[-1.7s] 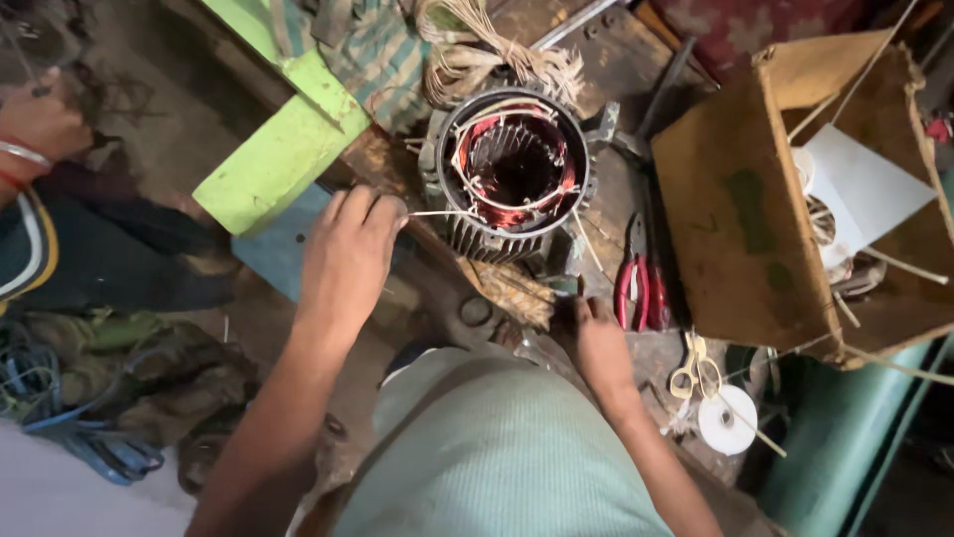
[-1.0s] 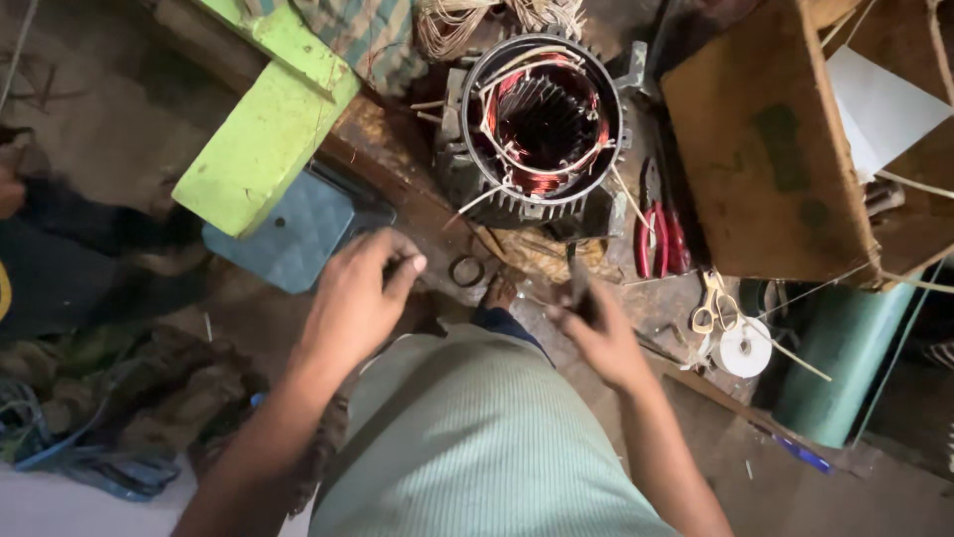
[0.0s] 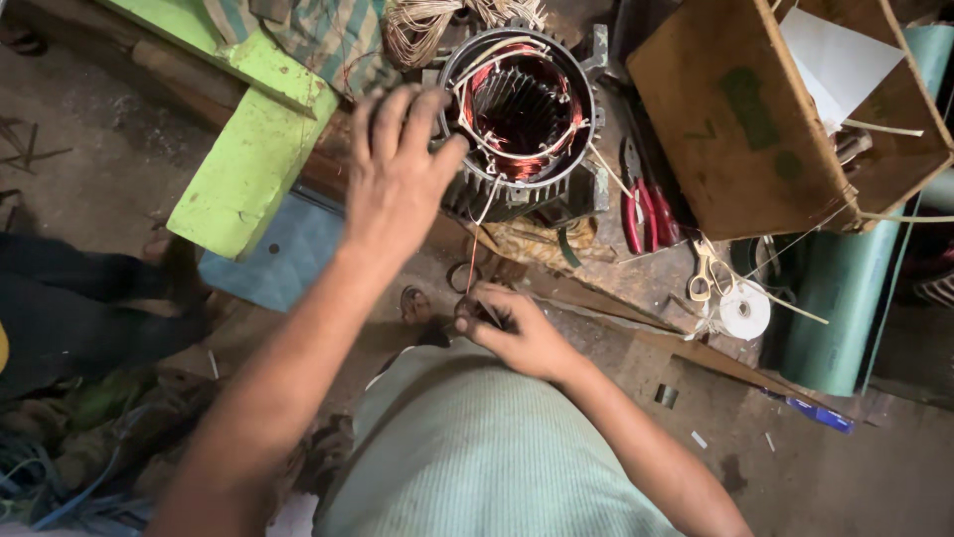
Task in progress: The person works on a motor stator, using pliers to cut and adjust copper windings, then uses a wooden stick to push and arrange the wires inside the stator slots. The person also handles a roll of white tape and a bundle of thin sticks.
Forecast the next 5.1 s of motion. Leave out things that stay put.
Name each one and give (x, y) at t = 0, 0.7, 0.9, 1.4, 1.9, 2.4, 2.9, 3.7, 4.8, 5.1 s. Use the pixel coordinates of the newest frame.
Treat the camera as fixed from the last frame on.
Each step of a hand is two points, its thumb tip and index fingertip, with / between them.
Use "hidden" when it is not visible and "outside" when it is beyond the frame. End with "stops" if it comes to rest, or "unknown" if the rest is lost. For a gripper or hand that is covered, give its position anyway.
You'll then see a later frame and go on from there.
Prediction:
thin dark scraping blade: (489, 312) (468, 255) (484, 239) (482, 240) (496, 217) (476, 232) (488, 245) (482, 239) (481, 225) (495, 240)
left hand: (454, 153)/(455, 139) (431, 295)/(438, 286) (437, 298)/(441, 291) (455, 296)/(450, 299) (459, 289)/(458, 278) (443, 319)/(448, 288) (468, 294)/(467, 288) (443, 317)/(446, 299) (436, 315)/(438, 296) (450, 293)/(449, 279)
right hand: (470, 327)/(469, 321) (498, 265)/(507, 254) (496, 263)/(493, 244) (497, 264)/(496, 250) (504, 261)/(505, 248) (492, 270)/(491, 249) (498, 272)/(496, 257) (486, 275)/(488, 263) (481, 269)/(492, 255) (490, 263)/(496, 250)

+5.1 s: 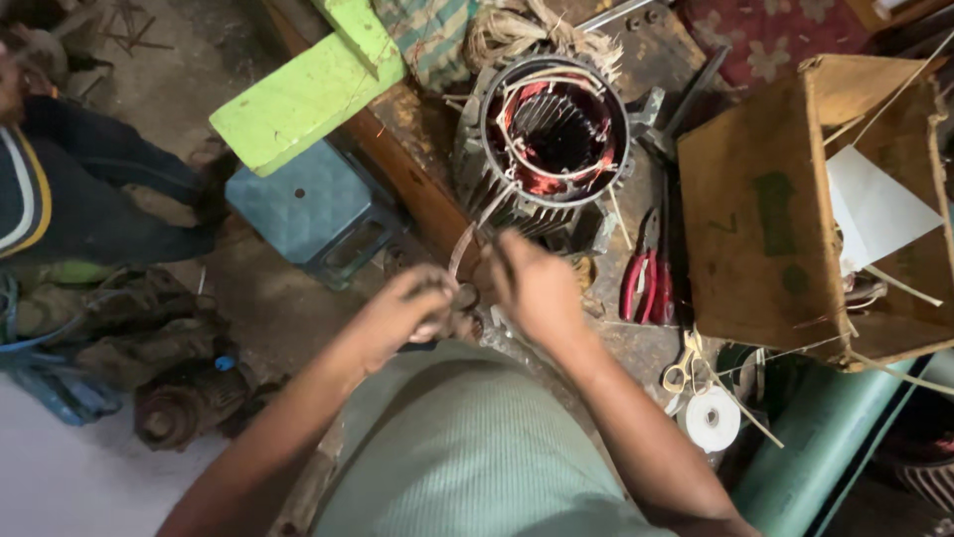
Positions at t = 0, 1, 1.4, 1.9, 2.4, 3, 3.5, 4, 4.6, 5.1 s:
thin dark scraping blade: (492, 251) (444, 271) (479, 234) (481, 234) (443, 254) (494, 236) (480, 239) (438, 249) (446, 257) (443, 258)
left hand: (431, 284)/(436, 271) (428, 289)/(432, 279) (399, 285)/(417, 266) (411, 292)/(416, 283) (404, 284)/(424, 264) (427, 280)/(435, 267) (411, 286)/(422, 273) (418, 275)/(426, 260) (433, 283)/(434, 280) (411, 281)/(423, 274)
right hand: (478, 271)/(489, 260) (471, 281)/(477, 274) (472, 276)/(481, 252) (469, 280)/(481, 270) (467, 275)/(482, 267) (481, 263)/(497, 257) (466, 275)/(478, 259) (465, 275)/(482, 263) (463, 284)/(467, 258) (461, 277)/(473, 256)

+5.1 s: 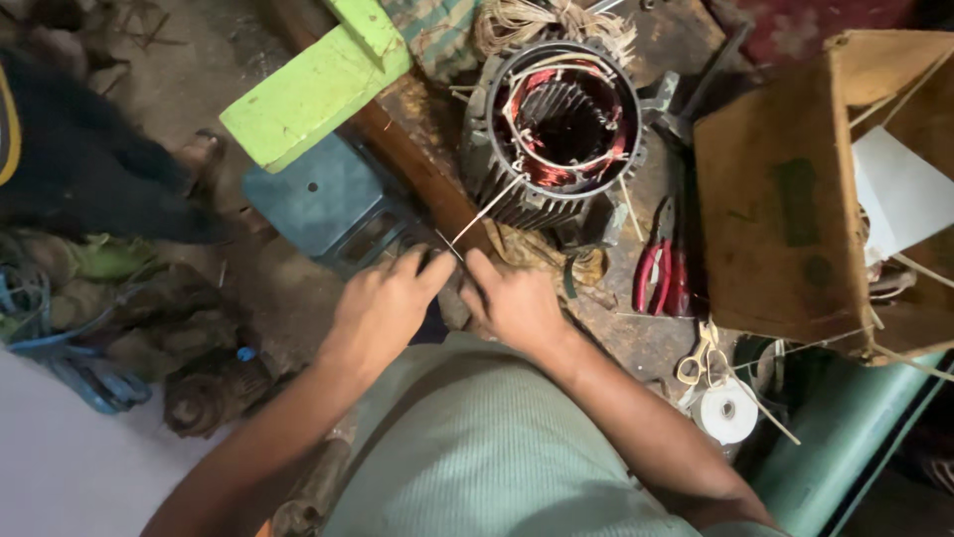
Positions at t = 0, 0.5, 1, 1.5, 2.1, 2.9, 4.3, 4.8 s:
thin dark scraping blade: (453, 251) (572, 218) (520, 235) (490, 225) (473, 247) (460, 270) (496, 224) (489, 217)
left hand: (422, 274)/(434, 266) (484, 238)/(478, 211) (468, 251)/(454, 250) (444, 282)/(436, 281) (440, 276)/(450, 257) (441, 277)/(443, 270) (441, 279)/(449, 266) (420, 279)/(437, 260)
right hand: (472, 269)/(484, 248) (560, 246)/(574, 251) (507, 264)/(525, 267) (484, 269)/(495, 258) (488, 275)/(500, 270) (482, 278)/(485, 266) (489, 261)/(500, 254) (482, 261)/(497, 250)

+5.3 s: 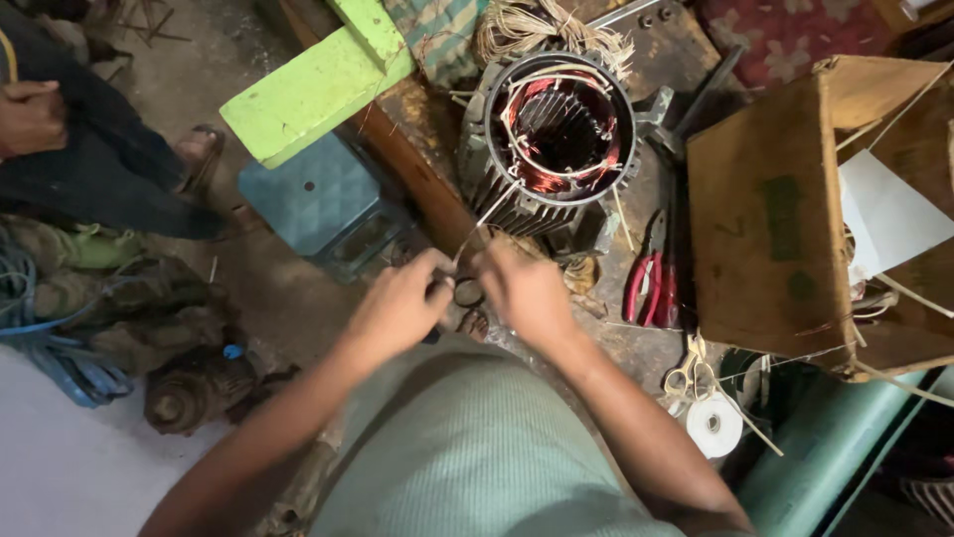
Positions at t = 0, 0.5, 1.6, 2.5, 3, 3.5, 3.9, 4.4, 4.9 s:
thin dark scraping blade: (484, 243) (445, 255) (456, 252) (481, 231) (449, 247) (450, 276) (541, 219) (447, 254) (547, 217)
left hand: (440, 280)/(445, 268) (412, 278)/(423, 266) (417, 283)/(427, 271) (421, 281)/(427, 274) (428, 267)/(435, 256) (424, 272)/(425, 263) (469, 213)/(453, 209) (411, 282)/(427, 265) (486, 241)/(466, 213)
right hand: (480, 269)/(489, 258) (470, 275)/(481, 263) (469, 275)/(479, 256) (468, 266)/(480, 258) (469, 261)/(485, 252) (461, 283)/(466, 260) (531, 238)/(544, 250) (465, 270)/(470, 253) (537, 240)/(539, 246)

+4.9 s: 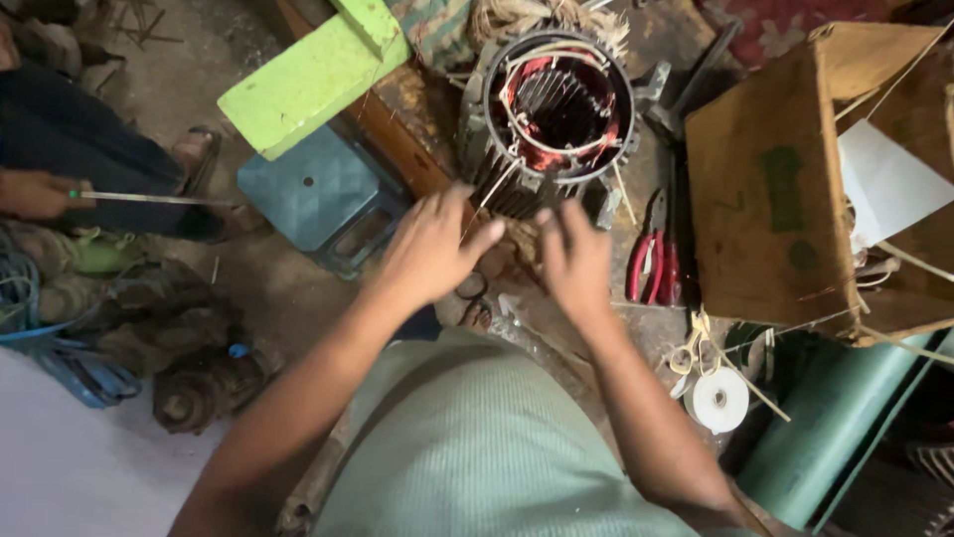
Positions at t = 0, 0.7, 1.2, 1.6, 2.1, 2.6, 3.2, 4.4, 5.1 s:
motor stator with copper windings: (555, 118) (555, 118) (555, 118) (555, 118) (548, 131) (588, 147) (600, 140) stops
thin dark scraping blade: (549, 200) (430, 252) (532, 266) (706, 190) (672, 100) (720, 230) (590, 315) (591, 294) (560, 294)
left hand: (488, 226)/(467, 199) (414, 283)/(422, 268) (426, 298)/(423, 271) (508, 218)/(451, 158) (510, 204)/(449, 137) (532, 157)/(537, 72) (538, 301)/(575, 287) (562, 262)/(589, 256) (534, 239)/(537, 235)
right hand: (539, 223)/(541, 229) (459, 265)/(467, 248) (545, 299)/(547, 273) (686, 198)/(681, 184) (658, 107)/(641, 110) (699, 230)/(687, 221) (615, 339)/(619, 304) (608, 303)/(615, 295) (548, 326)/(564, 306)

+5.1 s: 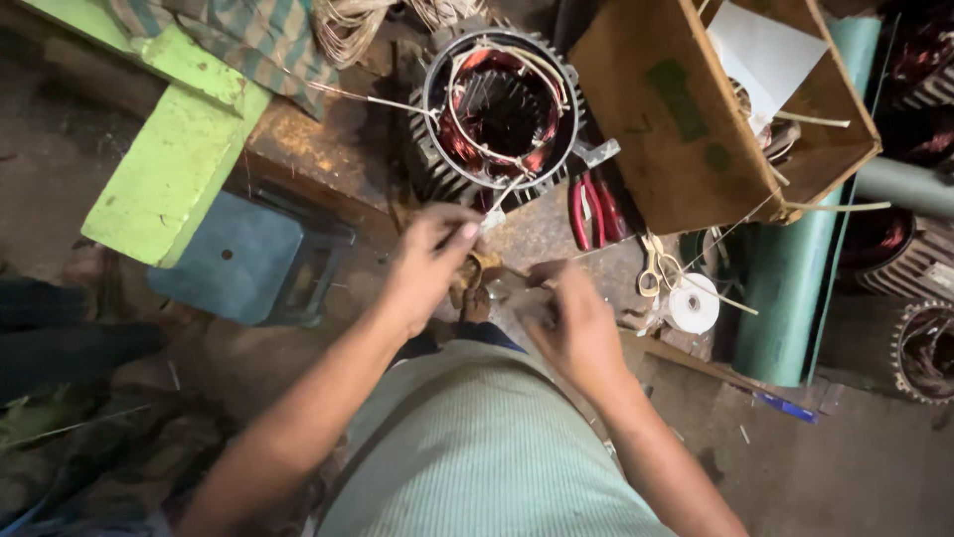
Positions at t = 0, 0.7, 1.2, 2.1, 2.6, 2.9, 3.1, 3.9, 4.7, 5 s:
thin dark scraping blade: (522, 274) (490, 249) (510, 230) (496, 222) (462, 264) (469, 255) (474, 282) (495, 237) (504, 236) (497, 257)
left hand: (477, 231)/(477, 225) (449, 280)/(451, 279) (464, 283)/(472, 277) (465, 294)/(465, 284) (446, 314)/(450, 285) (456, 317)/(458, 299) (463, 304)/(463, 297) (461, 308)/(462, 301) (493, 297)/(495, 287) (465, 311)/(475, 285)
right hand: (522, 308)/(530, 284) (497, 260)/(504, 249) (508, 258)/(508, 238) (499, 251)/(496, 232) (487, 276)/(489, 258) (495, 275)/(493, 259) (495, 293)/(490, 274) (502, 259)/(506, 245) (517, 262)/(508, 243) (510, 264)/(506, 243)

